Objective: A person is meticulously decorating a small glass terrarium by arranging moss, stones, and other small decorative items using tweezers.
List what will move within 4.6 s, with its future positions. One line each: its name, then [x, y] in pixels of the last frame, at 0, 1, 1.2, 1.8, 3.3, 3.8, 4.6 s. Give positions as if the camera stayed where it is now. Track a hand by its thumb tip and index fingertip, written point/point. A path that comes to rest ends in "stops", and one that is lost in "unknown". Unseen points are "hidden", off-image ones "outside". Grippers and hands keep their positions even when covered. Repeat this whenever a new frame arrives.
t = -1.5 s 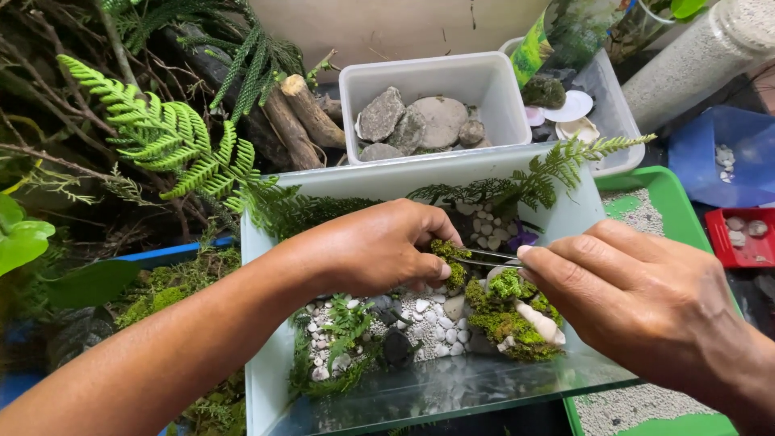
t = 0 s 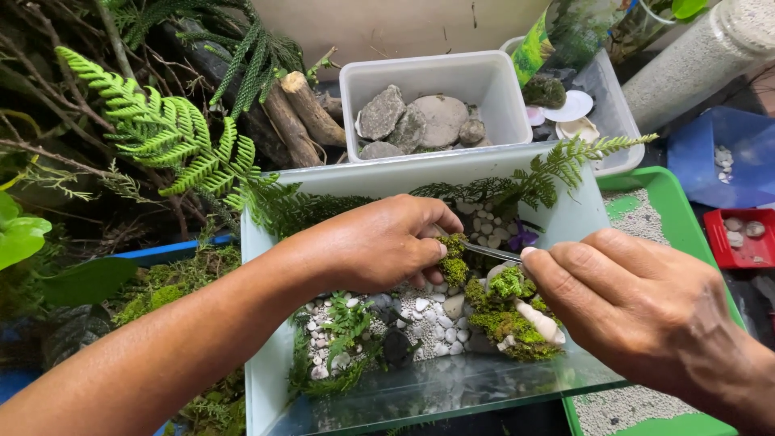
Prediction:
metal tweezers: [494, 253] [497, 266] [495, 267] [493, 267] [498, 270] [490, 271] [498, 260]
small green moss clump: [453, 259] [452, 273] [452, 276] [453, 278] [452, 274] [448, 281] [442, 278]
left hand: [434, 245]/[461, 237] [436, 257]/[457, 265] [437, 260]/[458, 271] [442, 263]/[461, 272] [434, 261]/[448, 268] [435, 265]/[446, 275] [430, 259]/[442, 264]
right hand: [543, 279]/[533, 257] [580, 275]/[542, 247] [578, 275]/[537, 247] [555, 282]/[530, 256] [569, 291]/[537, 264] [562, 292]/[527, 262] [558, 279]/[532, 259]

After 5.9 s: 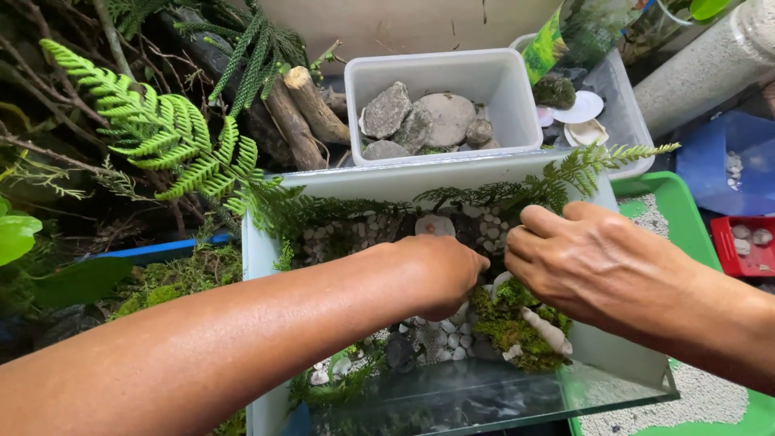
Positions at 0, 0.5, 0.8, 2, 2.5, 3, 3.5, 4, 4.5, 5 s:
left hand: [434, 297]/[490, 262] [445, 306]/[505, 267] [444, 306]/[496, 267] [441, 297]/[499, 263] [440, 302]/[499, 264] [440, 307]/[500, 267] [440, 307]/[499, 269] [443, 311]/[501, 267] [446, 301]/[503, 267] [446, 305]/[497, 274]
right hand: [531, 258]/[542, 270] [527, 260]/[538, 272] [522, 254]/[536, 265] [535, 246]/[543, 264] [543, 241]/[551, 263] [535, 242]/[542, 261] [535, 242]/[538, 260] [540, 241]/[546, 262] [547, 238]/[552, 256] [535, 245]/[542, 261]

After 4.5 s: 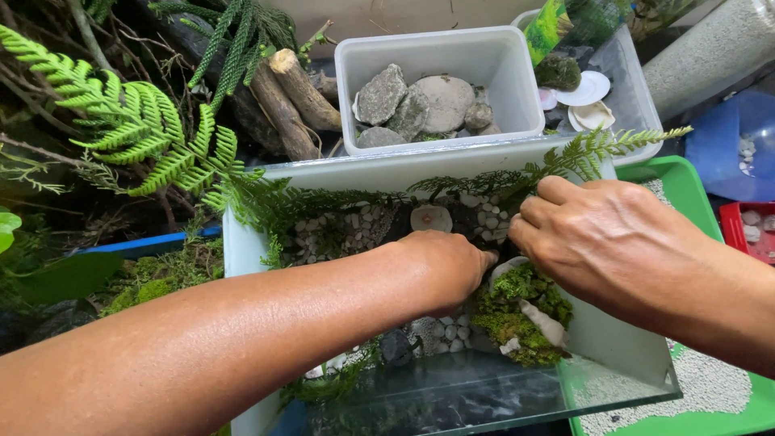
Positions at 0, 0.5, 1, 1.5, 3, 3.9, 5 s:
left hand: [443, 293]/[502, 257] [443, 297]/[495, 264] [439, 297]/[500, 258] [447, 297]/[498, 262] [444, 301]/[490, 266] [448, 299]/[495, 261] [442, 301]/[489, 268]
right hand: [547, 228]/[552, 247] [534, 235]/[542, 252] [546, 227]/[556, 248] [536, 229]/[539, 247] [528, 223]/[533, 239] [535, 229]/[544, 247] [534, 234]/[535, 249]

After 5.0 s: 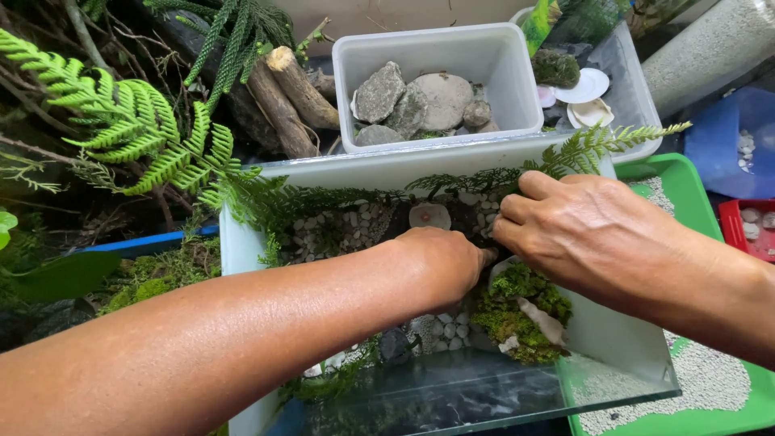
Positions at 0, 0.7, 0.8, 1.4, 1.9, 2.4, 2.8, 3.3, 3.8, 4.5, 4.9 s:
left hand: [441, 298]/[488, 265] [434, 292]/[453, 277] [430, 285]/[446, 286] [437, 300]/[469, 275] [442, 291]/[480, 265] [442, 296]/[484, 262] [444, 298]/[479, 267] stops
right hand: [532, 230]/[534, 246] [544, 226]/[547, 245] [542, 228]/[545, 249] [533, 233]/[537, 248] [535, 228]/[536, 241] [540, 216]/[545, 242] [536, 213]/[536, 233] [525, 214]/[533, 235] stops

